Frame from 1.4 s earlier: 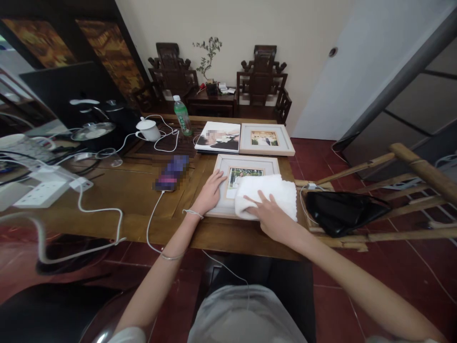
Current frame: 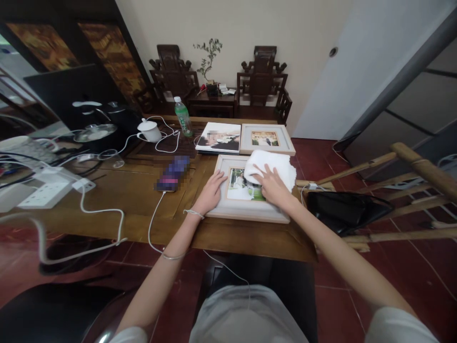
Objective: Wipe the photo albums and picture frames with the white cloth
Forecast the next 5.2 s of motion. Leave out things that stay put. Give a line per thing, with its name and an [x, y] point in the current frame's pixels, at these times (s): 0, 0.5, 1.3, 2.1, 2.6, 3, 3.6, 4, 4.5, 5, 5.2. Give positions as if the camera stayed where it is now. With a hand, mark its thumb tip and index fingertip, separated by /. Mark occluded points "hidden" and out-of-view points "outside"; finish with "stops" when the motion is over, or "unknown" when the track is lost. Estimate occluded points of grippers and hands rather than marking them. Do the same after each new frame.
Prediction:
white folded cloth: [271, 171] [271, 194] [284, 194] [289, 196] [288, 172] [291, 193] [281, 171] [249, 158] [285, 165] [290, 194] [286, 176]
right hand: [267, 189]/[250, 177] [267, 213]/[248, 208] [277, 214]/[263, 214] [283, 216]/[267, 217] [284, 189]/[268, 185] [288, 214]/[269, 208] [275, 185]/[260, 176] [238, 170]/[233, 170] [275, 173]/[267, 173] [284, 209]/[270, 204] [279, 189]/[266, 183]

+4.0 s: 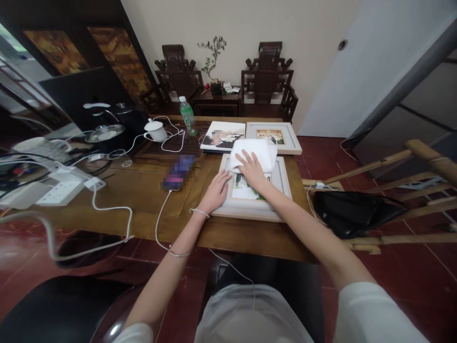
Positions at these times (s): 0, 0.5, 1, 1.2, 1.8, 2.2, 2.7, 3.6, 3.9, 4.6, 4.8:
white folded cloth: [253, 156] [291, 164] [296, 193] [292, 175] [297, 199] [283, 180] [274, 177] [274, 162] [272, 194] [274, 164] [270, 170]
right hand: [243, 169]/[237, 169] [281, 172]/[272, 172] [289, 209]/[275, 204] [284, 188]/[271, 182] [289, 217]/[273, 211] [275, 196]/[261, 189] [266, 193]/[254, 188] [266, 178]/[253, 171] [268, 212]/[248, 207] [266, 179]/[252, 170] [263, 187]/[249, 180]

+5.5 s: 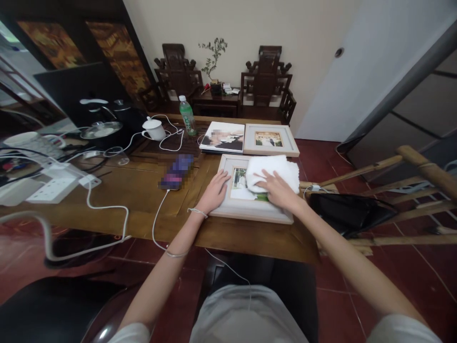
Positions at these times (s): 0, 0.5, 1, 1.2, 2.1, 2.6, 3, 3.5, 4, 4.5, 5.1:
white folded cloth: [273, 174] [271, 188] [269, 179] [277, 163] [272, 168] [259, 197] [262, 173] [257, 192] [264, 171] [246, 189] [249, 159]
right hand: [274, 192]/[253, 186] [272, 205]/[249, 203] [271, 195]/[249, 189] [274, 179]/[256, 172] [273, 184]/[252, 176] [262, 216]/[238, 214] [263, 191]/[244, 185] [257, 209]/[235, 206] [261, 189]/[245, 183] [246, 206]/[228, 204] [240, 173]/[234, 172]

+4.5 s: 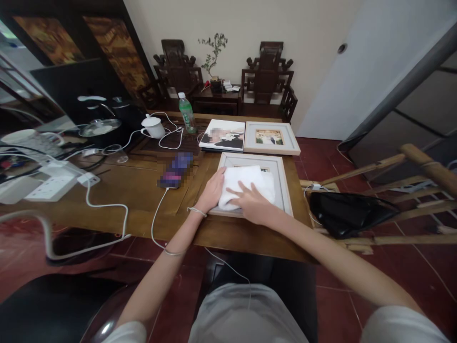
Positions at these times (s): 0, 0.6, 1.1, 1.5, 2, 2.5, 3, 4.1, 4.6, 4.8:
white folded cloth: [246, 188] [249, 157] [288, 159] [298, 200] [277, 162] [275, 205] [273, 168] [270, 197] [259, 195] [245, 188]
right hand: [246, 205]/[228, 203] [240, 171]/[233, 171] [279, 171]/[269, 169] [293, 219]/[274, 214] [273, 178]/[258, 169] [270, 226]/[250, 217] [265, 183]/[252, 173] [266, 218]/[249, 214] [252, 216]/[238, 213] [235, 206]/[228, 206]

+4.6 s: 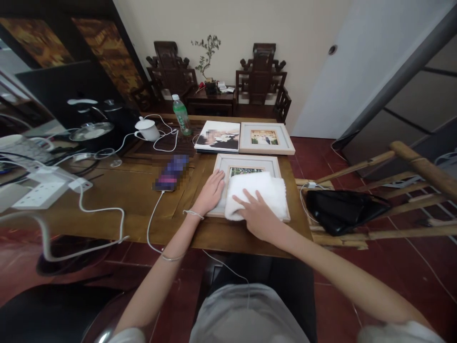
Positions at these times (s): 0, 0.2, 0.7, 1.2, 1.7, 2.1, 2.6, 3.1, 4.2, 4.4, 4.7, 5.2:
white folded cloth: [256, 195] [241, 189] [246, 155] [246, 154] [287, 174] [269, 197] [243, 179] [249, 193] [253, 194] [250, 199] [262, 159] [260, 194]
right hand: [249, 216]/[235, 213] [232, 207]/[225, 207] [238, 168]/[228, 163] [238, 166]/[232, 166] [280, 188]/[269, 187] [260, 216]/[248, 215] [231, 196]/[225, 195] [246, 210]/[232, 211] [250, 210]/[234, 211] [249, 216]/[231, 214] [261, 176]/[243, 168] [259, 215]/[238, 209]

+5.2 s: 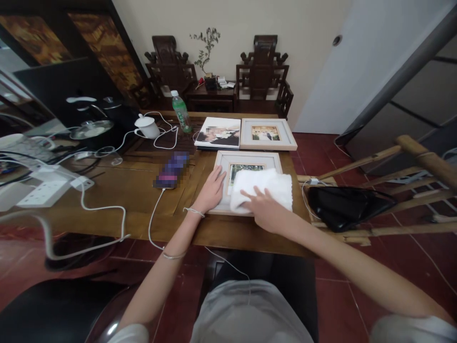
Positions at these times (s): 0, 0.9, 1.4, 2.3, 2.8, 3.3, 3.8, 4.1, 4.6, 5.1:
white folded cloth: [261, 191] [271, 158] [276, 199] [280, 198] [275, 165] [279, 201] [250, 194] [284, 195] [279, 168] [266, 196]
right hand: [260, 211]/[239, 206] [271, 168]/[255, 167] [276, 221]/[252, 211] [281, 220]/[258, 211] [278, 182]/[258, 174] [280, 224]/[256, 216] [246, 214]/[232, 211] [282, 217]/[260, 209] [278, 185]/[260, 179] [263, 218]/[243, 211]

